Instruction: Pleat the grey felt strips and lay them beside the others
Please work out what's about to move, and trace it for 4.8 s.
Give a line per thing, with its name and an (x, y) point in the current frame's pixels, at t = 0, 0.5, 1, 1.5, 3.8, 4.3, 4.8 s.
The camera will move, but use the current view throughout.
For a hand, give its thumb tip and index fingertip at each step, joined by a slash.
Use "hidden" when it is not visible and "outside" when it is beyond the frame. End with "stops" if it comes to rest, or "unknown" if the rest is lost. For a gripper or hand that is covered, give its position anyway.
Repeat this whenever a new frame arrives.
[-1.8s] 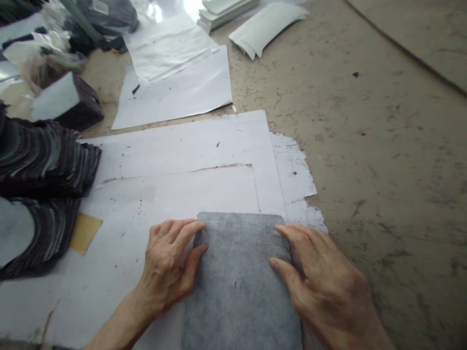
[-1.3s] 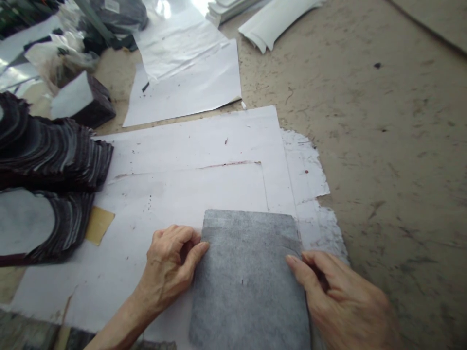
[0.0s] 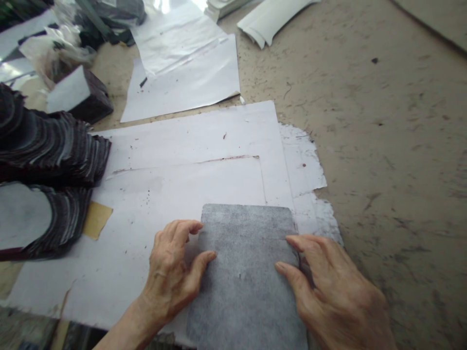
left hand: (206, 248)/(202, 232) (209, 250)/(198, 248) (202, 248)/(197, 260) (203, 249)/(195, 250) unknown
right hand: (291, 255)/(290, 241) (290, 258)/(300, 264) (291, 260)/(303, 282) (296, 260)/(306, 270) unknown

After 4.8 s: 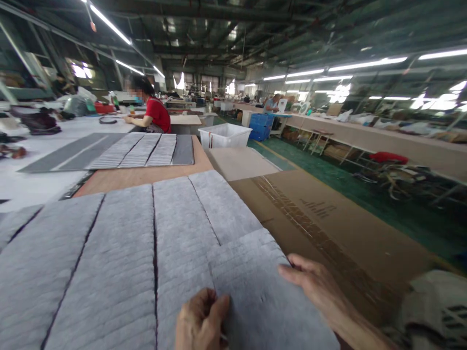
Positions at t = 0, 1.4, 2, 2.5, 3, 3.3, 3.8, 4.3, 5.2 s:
grey felt sheet: (264, 297) (258, 255) (256, 255) (256, 254) (254, 251) (253, 249) stops
left hand: (228, 285)/(225, 304) (220, 244)/(223, 251) (222, 244)/(216, 242) (249, 246)/(233, 225) (238, 236)/(225, 220) (236, 235)/(224, 219) (227, 233)/(225, 220) (224, 231)/(218, 233) (221, 230)/(217, 220)
right hand: (284, 266)/(291, 279) (259, 223)/(265, 232) (260, 224)/(261, 219) (247, 243)/(243, 224) (238, 240)/(235, 220) (238, 240)/(236, 221) (245, 225)/(241, 215) (250, 221)/(257, 224) (255, 220)/(257, 214)

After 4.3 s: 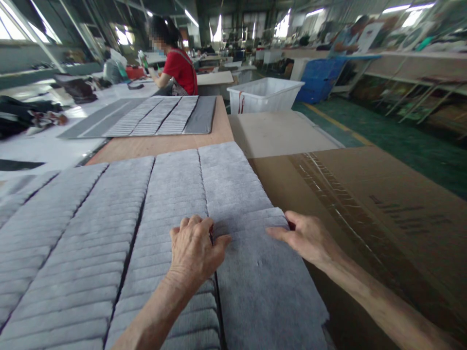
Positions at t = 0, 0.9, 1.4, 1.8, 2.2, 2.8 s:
left hand: (223, 235)/(214, 235) (217, 234)/(214, 217) (224, 244)/(220, 242) (222, 243)/(221, 250) (222, 245)/(220, 250) (225, 245)/(229, 224)
right hand: (268, 225)/(280, 231) (277, 227)/(283, 218) (272, 236)/(276, 227) (275, 230)/(278, 235) stops

